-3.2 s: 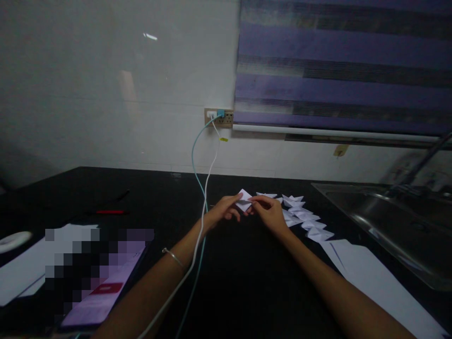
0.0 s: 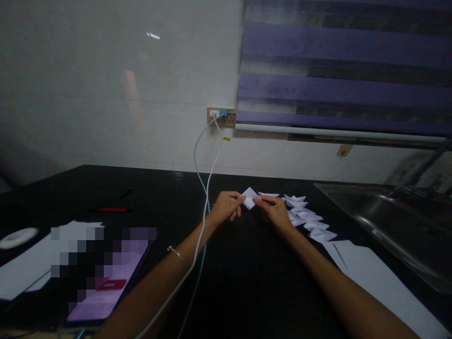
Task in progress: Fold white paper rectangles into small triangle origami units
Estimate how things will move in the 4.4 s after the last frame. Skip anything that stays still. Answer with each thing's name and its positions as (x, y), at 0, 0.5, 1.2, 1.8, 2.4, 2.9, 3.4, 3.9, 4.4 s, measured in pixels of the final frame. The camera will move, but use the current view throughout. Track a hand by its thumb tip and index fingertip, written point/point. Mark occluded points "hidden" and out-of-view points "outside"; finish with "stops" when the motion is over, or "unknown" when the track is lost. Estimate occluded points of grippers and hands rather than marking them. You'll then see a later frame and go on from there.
left hand: (248, 197)/(246, 204) (247, 197)/(249, 197) (248, 197)/(251, 196) (248, 197)/(249, 199) (247, 196)/(248, 194) (249, 198)/(249, 196) (248, 198)/(247, 191) (248, 197)/(245, 191) (249, 197)/(248, 212)

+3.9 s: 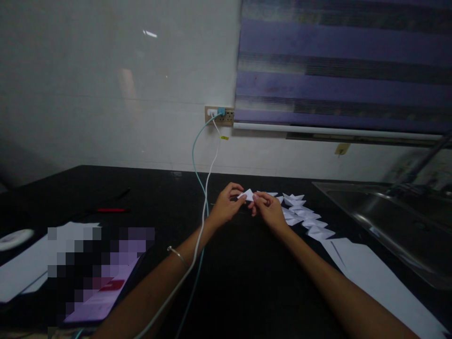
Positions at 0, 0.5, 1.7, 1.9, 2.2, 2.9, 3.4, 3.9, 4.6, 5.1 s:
white folded paper boat: (248, 195) (247, 196) (248, 198) (252, 193) (246, 197) (245, 204) stops
left hand: (247, 196)/(243, 190) (247, 196)/(246, 210) (244, 194)/(243, 209) (247, 196)/(243, 195) (247, 197)/(250, 195) (244, 196)/(248, 205) (248, 204)/(250, 201) (250, 203)/(251, 210) (245, 194)/(251, 208) (251, 201)/(248, 214)
right hand: (254, 196)/(252, 197) (253, 197)/(252, 203) (250, 200)/(246, 206) (254, 195)/(253, 199) (248, 199)/(244, 206) (247, 204)/(248, 218) (251, 203)/(251, 212) (252, 203)/(252, 210) (253, 205)/(252, 206) (257, 201)/(252, 200)

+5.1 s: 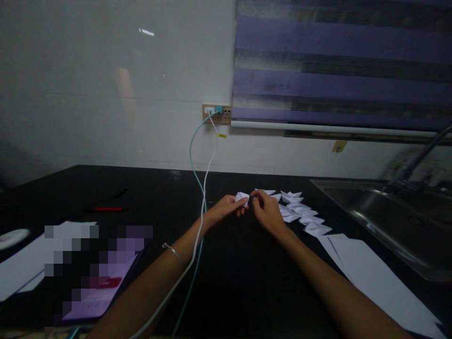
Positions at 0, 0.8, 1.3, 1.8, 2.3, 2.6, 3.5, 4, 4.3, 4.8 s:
white folded paper boat: (242, 199) (243, 201) (245, 204) (242, 208) (245, 196) stops
left hand: (249, 199)/(246, 212) (249, 208)/(247, 215) (246, 200)/(244, 214) (246, 198)/(244, 208) (239, 187)/(237, 200) (244, 191)/(245, 191) (247, 196)/(242, 196) (247, 198)/(240, 194) (248, 198)/(239, 192) (247, 197)/(243, 212)
right hand: (255, 198)/(250, 197) (246, 199)/(246, 204) (246, 199)/(247, 205) (245, 201)/(242, 210) (255, 193)/(249, 197) (256, 191)/(251, 191) (256, 191)/(253, 192) (248, 198)/(250, 195) (248, 198)/(251, 195) (250, 198)/(253, 195)

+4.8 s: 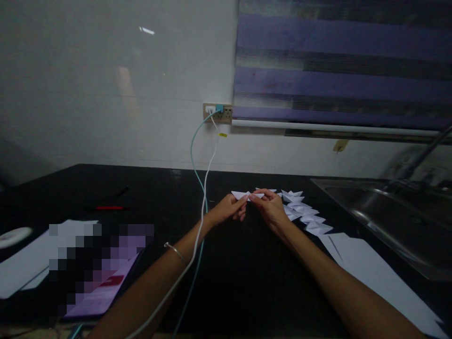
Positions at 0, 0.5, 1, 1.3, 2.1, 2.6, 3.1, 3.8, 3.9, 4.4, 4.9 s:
white folded paper boat: (248, 196) (246, 197) (245, 198) (243, 197) (247, 206) (248, 209) (280, 212) (279, 225) (280, 225) (287, 227) (287, 227)
left hand: (248, 196)/(244, 211) (242, 190)/(238, 208) (239, 189)/(235, 204) (240, 190)/(235, 204) (250, 203)/(245, 214) (250, 202)/(246, 216) (248, 198)/(245, 218) (250, 200)/(244, 218) (250, 200)/(244, 218) (248, 199)/(245, 218) (250, 202)/(245, 219)
right hand: (251, 197)/(254, 194) (248, 200)/(251, 197) (247, 199)/(247, 197) (249, 199)/(246, 198) (252, 204)/(250, 204) (254, 207)/(248, 210) (287, 211)/(282, 212) (283, 225)/(282, 223) (282, 225)/(281, 224) (288, 205)/(286, 203) (334, 250)/(346, 255)

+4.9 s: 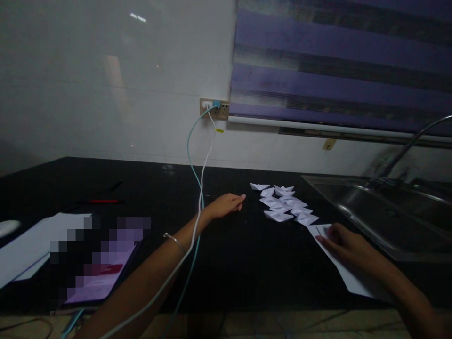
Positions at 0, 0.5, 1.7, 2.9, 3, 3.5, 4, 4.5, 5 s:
white rectangular paper sheet: (346, 258) (351, 260) (231, 195) (231, 191) stops
left hand: (246, 196)/(240, 212) (246, 196)/(240, 211) (232, 181)/(244, 195) (242, 199)/(243, 185) (243, 196)/(245, 186) (245, 197)/(243, 192) stops
right hand: (321, 238)/(331, 243) (334, 238)/(331, 243) (245, 183)/(243, 178) (240, 185)/(240, 188) (241, 185)/(240, 187) (244, 182)/(243, 186) (244, 183)/(241, 184) (243, 182)/(241, 186) (244, 181)/(244, 191)

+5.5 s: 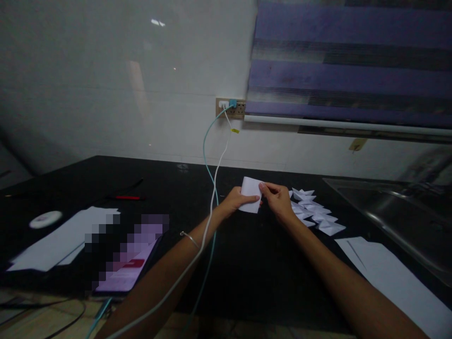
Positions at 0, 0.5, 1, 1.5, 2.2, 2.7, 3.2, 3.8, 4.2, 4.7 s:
white rectangular paper sheet: (251, 194) (256, 195) (261, 191) (261, 193) (256, 195) (256, 196) (255, 198) stops
left hand: (260, 199)/(259, 195) (260, 193)/(258, 195) (256, 186)/(250, 207) (260, 190)/(255, 207) (253, 183)/(251, 205) (251, 182)/(248, 204) (253, 185)/(247, 203) (248, 182)/(244, 201) (247, 183)/(246, 194) (246, 182)/(246, 200)
right hand: (261, 184)/(257, 188) (264, 183)/(259, 183) (269, 180)/(265, 181) (267, 182)/(264, 182) (264, 184)/(260, 184) (265, 183)/(261, 187) (262, 186)/(259, 189) (260, 187)/(257, 192) stops

